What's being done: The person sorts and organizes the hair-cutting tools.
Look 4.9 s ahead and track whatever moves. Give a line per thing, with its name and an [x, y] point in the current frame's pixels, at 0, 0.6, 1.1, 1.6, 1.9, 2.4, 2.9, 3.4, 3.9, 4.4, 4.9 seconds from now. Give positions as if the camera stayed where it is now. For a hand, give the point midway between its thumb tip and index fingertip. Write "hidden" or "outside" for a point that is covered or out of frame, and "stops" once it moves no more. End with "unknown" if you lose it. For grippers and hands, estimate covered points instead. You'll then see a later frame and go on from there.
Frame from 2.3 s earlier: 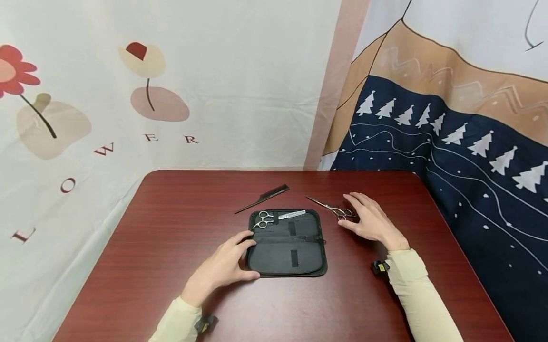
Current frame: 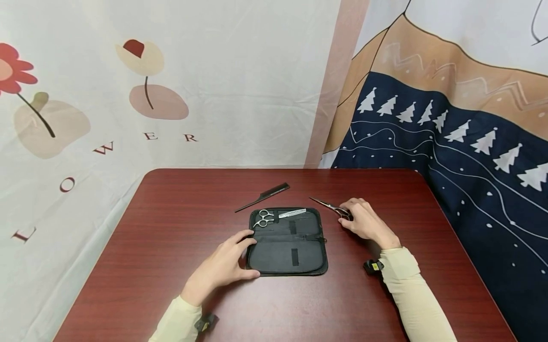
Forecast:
silver straight-blade scissors: [331, 207] [331, 202] [322, 198] [312, 202] [304, 210] [304, 211] [303, 211] [303, 214] [300, 221] stops
right hand: [332, 214] [331, 211] [324, 210] [318, 215] [312, 221] [311, 223] [311, 222] [310, 226] [307, 231] stops

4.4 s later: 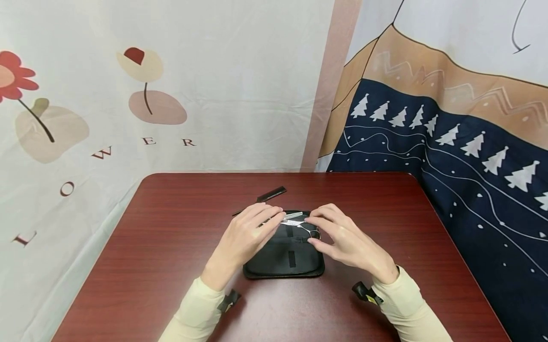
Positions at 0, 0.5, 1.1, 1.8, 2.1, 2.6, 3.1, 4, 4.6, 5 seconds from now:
silver straight-blade scissors: [294, 223] [294, 223] [295, 223] [296, 230] [296, 230] [295, 229] [293, 230] [285, 229] [280, 227] [281, 229]
left hand: [274, 219] [273, 222] [273, 220] [273, 222] [273, 222] [269, 221] [263, 222] [265, 228] stops
right hand: [300, 234] [301, 234] [301, 234] [299, 239] [297, 240] [294, 237] [293, 234] [294, 225] [290, 228] [289, 231]

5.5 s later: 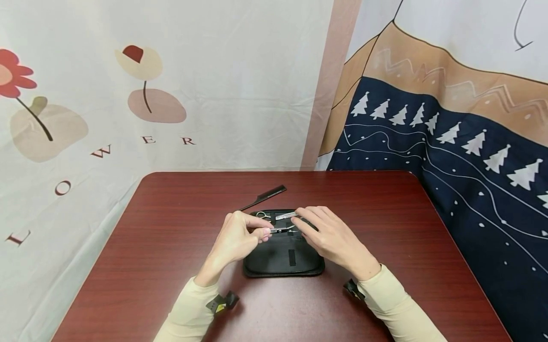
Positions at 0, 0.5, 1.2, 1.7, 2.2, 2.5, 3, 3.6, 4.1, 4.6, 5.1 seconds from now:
silver straight-blade scissors: [281, 230] [281, 230] [282, 230] [283, 228] [286, 225] [291, 222] [300, 215] [305, 216] [313, 223] [320, 230] [322, 232]
left hand: [264, 230] [265, 232] [266, 231] [270, 227] [271, 219] [263, 224] [251, 242] [247, 254] stops
right hand: [291, 226] [291, 227] [291, 228] [293, 227] [295, 227] [299, 224] [308, 220] [314, 224] [318, 231] [325, 238] [328, 240]

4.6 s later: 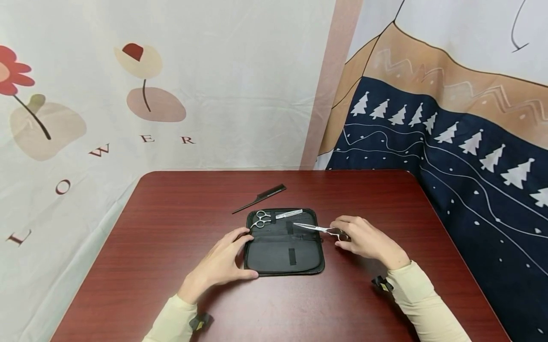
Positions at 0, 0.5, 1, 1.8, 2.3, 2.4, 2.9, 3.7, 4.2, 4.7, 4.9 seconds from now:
silver straight-blade scissors: [320, 229] [323, 231] [320, 231] [308, 228] [306, 227] [305, 227] [302, 226] [301, 226] stops
right hand: [325, 237] [328, 239] [325, 238] [314, 233] [311, 230] [310, 230] [306, 228] [304, 225] stops

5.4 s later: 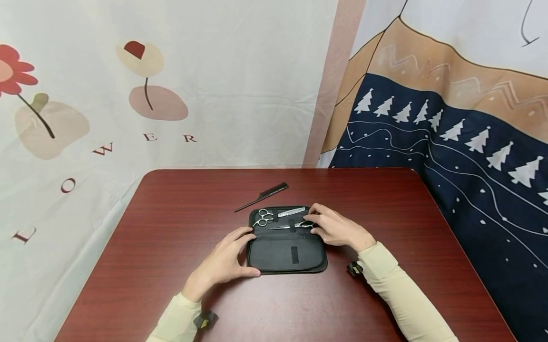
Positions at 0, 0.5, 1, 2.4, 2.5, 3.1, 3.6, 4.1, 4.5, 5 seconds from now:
right hand: [300, 225] [294, 226] [288, 227] [290, 229] [292, 230] [311, 246] [311, 254] stops

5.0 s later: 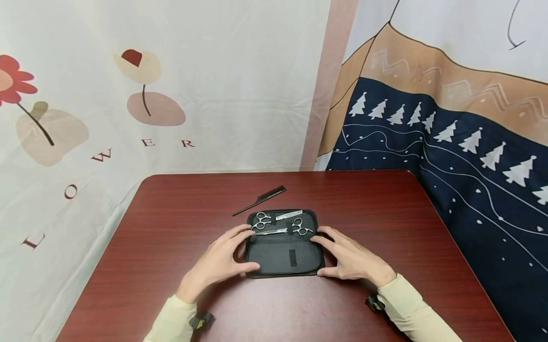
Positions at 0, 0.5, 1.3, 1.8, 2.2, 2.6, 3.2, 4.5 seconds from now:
left hand: [248, 249] [238, 223] [230, 202] [231, 204] [233, 210] [230, 211] unknown

